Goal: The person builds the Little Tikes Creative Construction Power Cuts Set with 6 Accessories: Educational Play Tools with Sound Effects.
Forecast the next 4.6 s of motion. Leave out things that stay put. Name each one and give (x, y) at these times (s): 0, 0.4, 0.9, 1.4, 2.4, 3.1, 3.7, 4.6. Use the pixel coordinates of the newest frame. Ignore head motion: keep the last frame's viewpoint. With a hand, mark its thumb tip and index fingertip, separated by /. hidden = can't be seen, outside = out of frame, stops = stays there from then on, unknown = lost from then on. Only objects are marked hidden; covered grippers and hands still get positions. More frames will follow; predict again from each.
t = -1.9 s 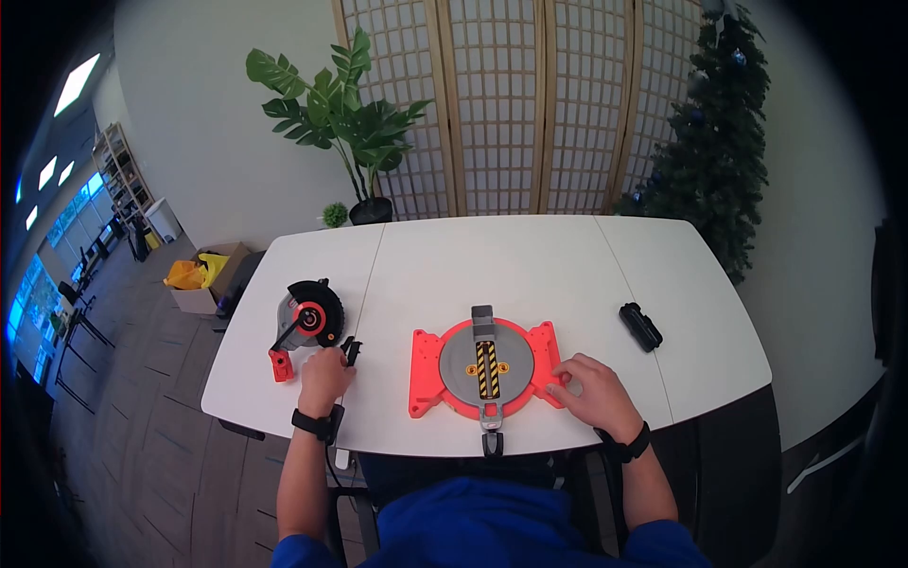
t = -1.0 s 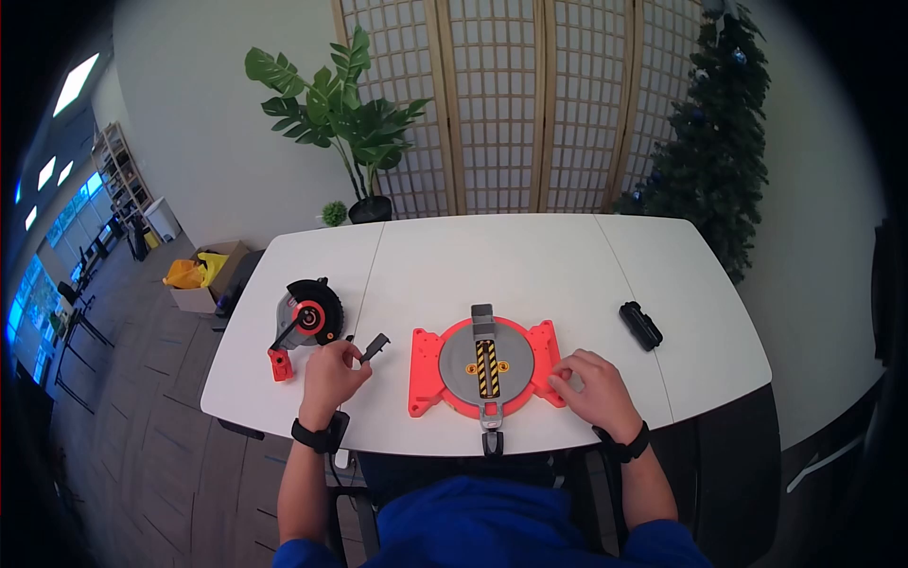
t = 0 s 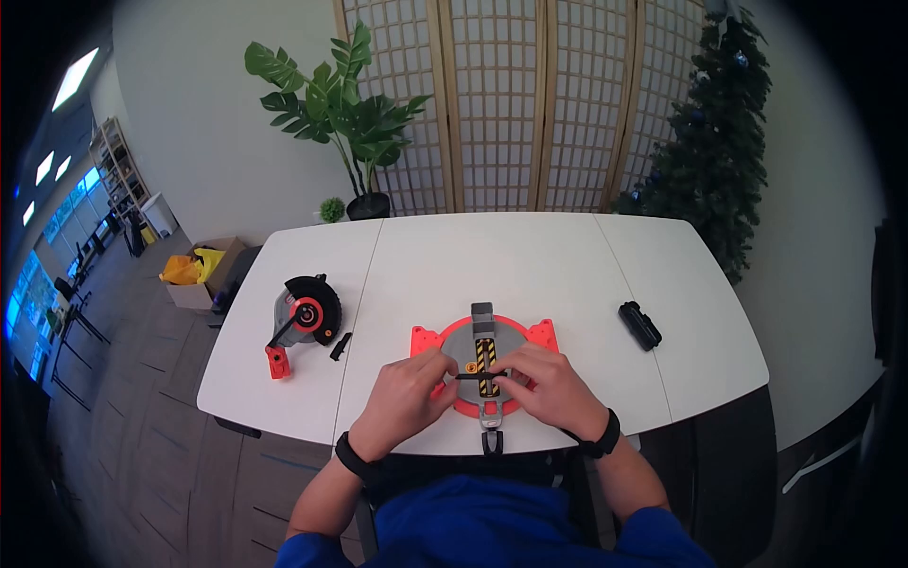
small black plastic fence piece: (480, 375) (526, 341) stops
left hand: (452, 381)/(449, 370) (441, 392)/(439, 364) (439, 399)/(437, 377) (438, 398)/(437, 383) (438, 397)/(433, 387) (411, 376)/(413, 361) (338, 364)/(337, 348) (338, 363)/(343, 342)
right hand: (502, 380)/(496, 368) (541, 342)/(539, 333) (543, 343)/(540, 335) (545, 343)/(543, 336) (547, 342)/(542, 338) (550, 347)/(545, 333) (562, 341)/(560, 324) (555, 348)/(554, 337)

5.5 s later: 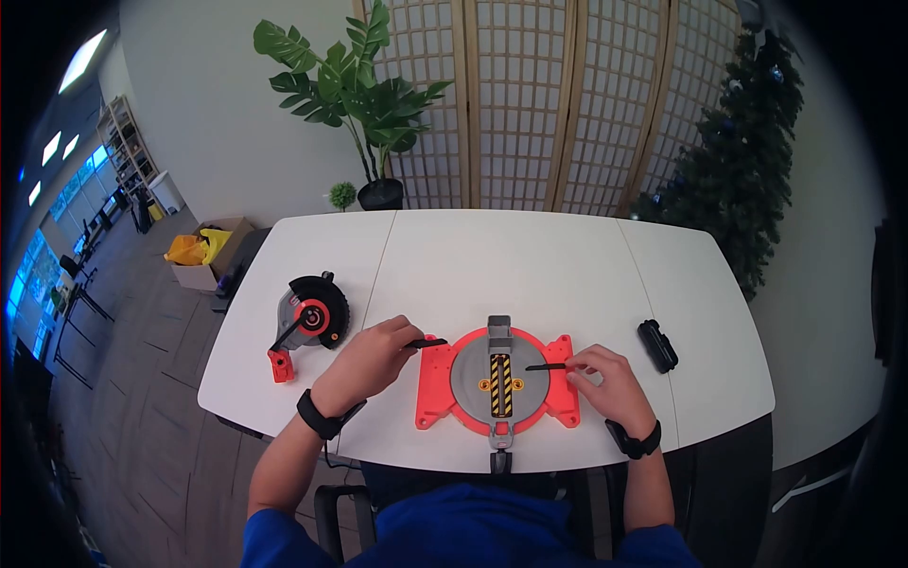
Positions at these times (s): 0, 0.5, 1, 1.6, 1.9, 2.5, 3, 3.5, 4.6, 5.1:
small black plastic fence piece: (426, 344) (450, 359) (453, 366) stops
black and orange toy saw head: (314, 317) (314, 317) (314, 317) (314, 317) (314, 317) (314, 317) (314, 317) (313, 314) (307, 305) (339, 270)
left hand: (411, 347)/(417, 337) (437, 360)/(446, 351) (440, 367)/(449, 357) (442, 366)/(449, 359) (436, 364)/(445, 360) (440, 355)/(439, 359) (368, 335)/(358, 307) (292, 355)/(269, 301) (310, 336)/(270, 276) (352, 304)/(299, 233)

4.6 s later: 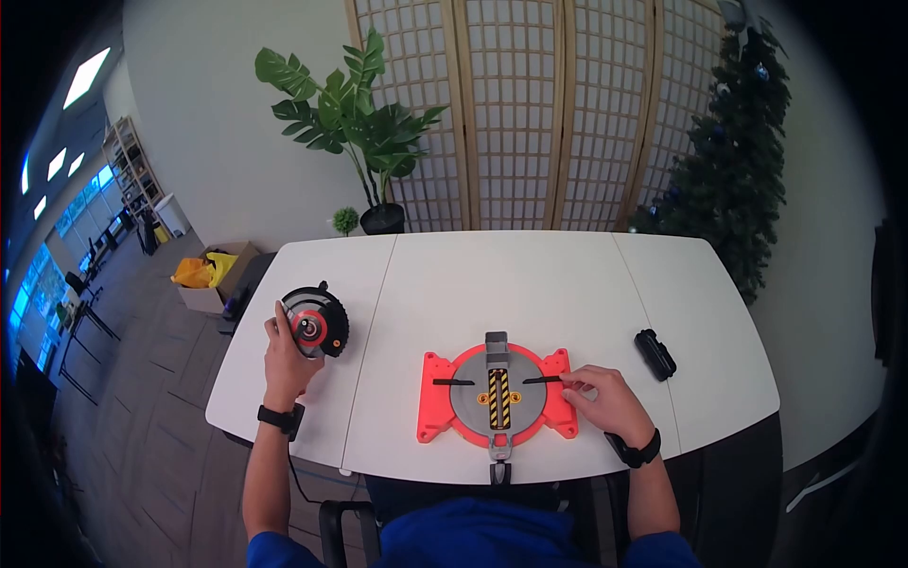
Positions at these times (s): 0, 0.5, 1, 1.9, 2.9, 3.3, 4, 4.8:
black and orange toy saw head: (312, 325) (342, 291) (432, 257) (521, 290) (520, 300) (523, 301) (517, 295) (514, 293)
left hand: (315, 355)/(276, 298) (355, 323)/(303, 256) (444, 303)/(391, 215) (516, 334)/(490, 233) (510, 345)/(492, 241) (512, 346)/(498, 238) (508, 343)/(495, 237) (505, 343)/(496, 237)

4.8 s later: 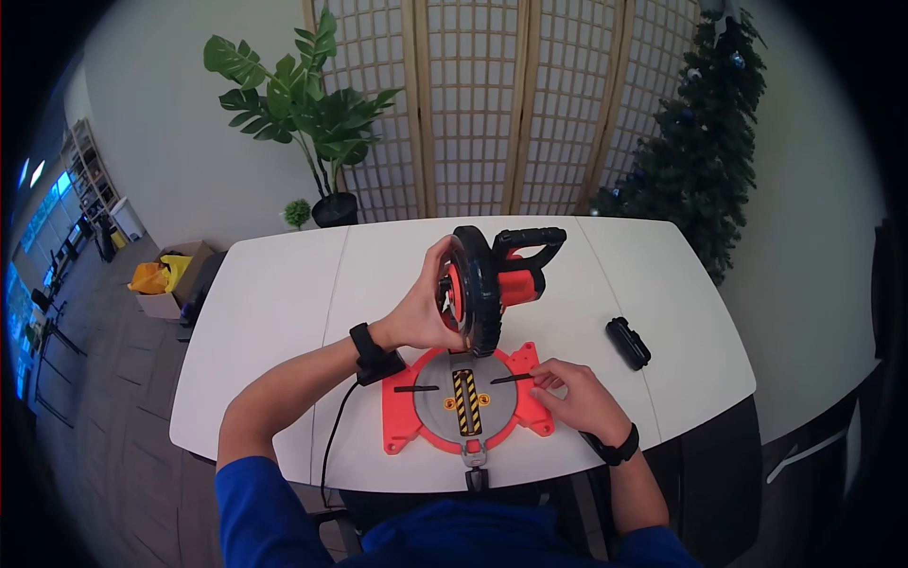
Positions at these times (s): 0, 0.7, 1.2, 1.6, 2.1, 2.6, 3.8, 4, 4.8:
black and orange toy saw head: (478, 290) (475, 332) (475, 361) (476, 363) (473, 355) (472, 361) (473, 394) (473, 399) (475, 379)
left hand: (470, 342)/(455, 227) (466, 368)/(465, 267) (465, 378)/(476, 291) (438, 344)/(454, 319) (437, 337)/(448, 323) (439, 339)/(449, 326) (412, 428)/(400, 369) (413, 428)/(399, 369) unknown
right hand: (533, 389)/(533, 372) (535, 392)/(534, 373) (539, 396)/(539, 372) (537, 378)/(537, 332) (527, 367)/(531, 322) (527, 381)/(527, 333) (528, 418)/(512, 399) (528, 427)/(512, 409) (533, 392)/(526, 359)

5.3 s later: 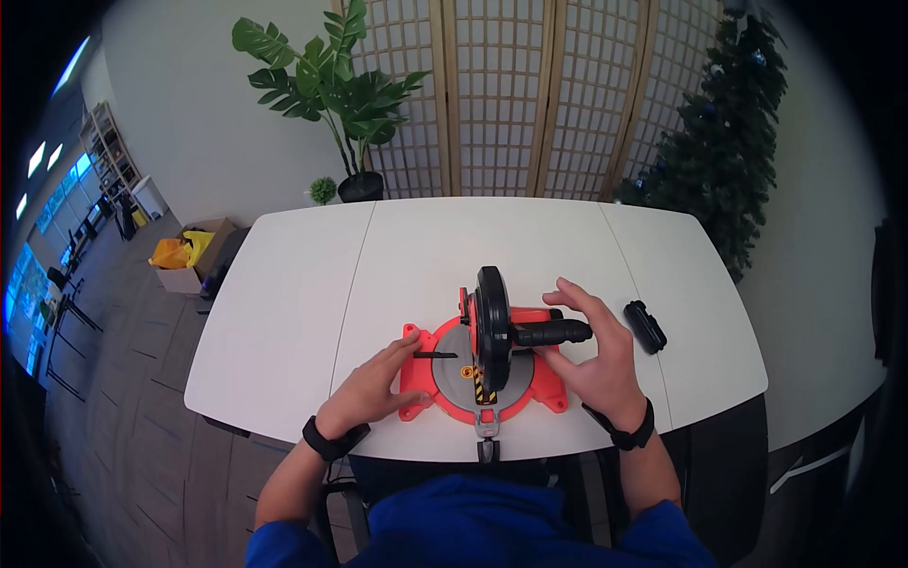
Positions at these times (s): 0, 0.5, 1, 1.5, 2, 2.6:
black and orange toy saw head: (495, 331) (494, 348) (492, 366) (493, 346) (495, 322) (494, 315)
right hand: (541, 342)/(554, 282) (541, 378)/(536, 338) (531, 393)/(535, 368) (537, 367)/(538, 325) (536, 337)/(554, 285) (543, 334)/(554, 284)

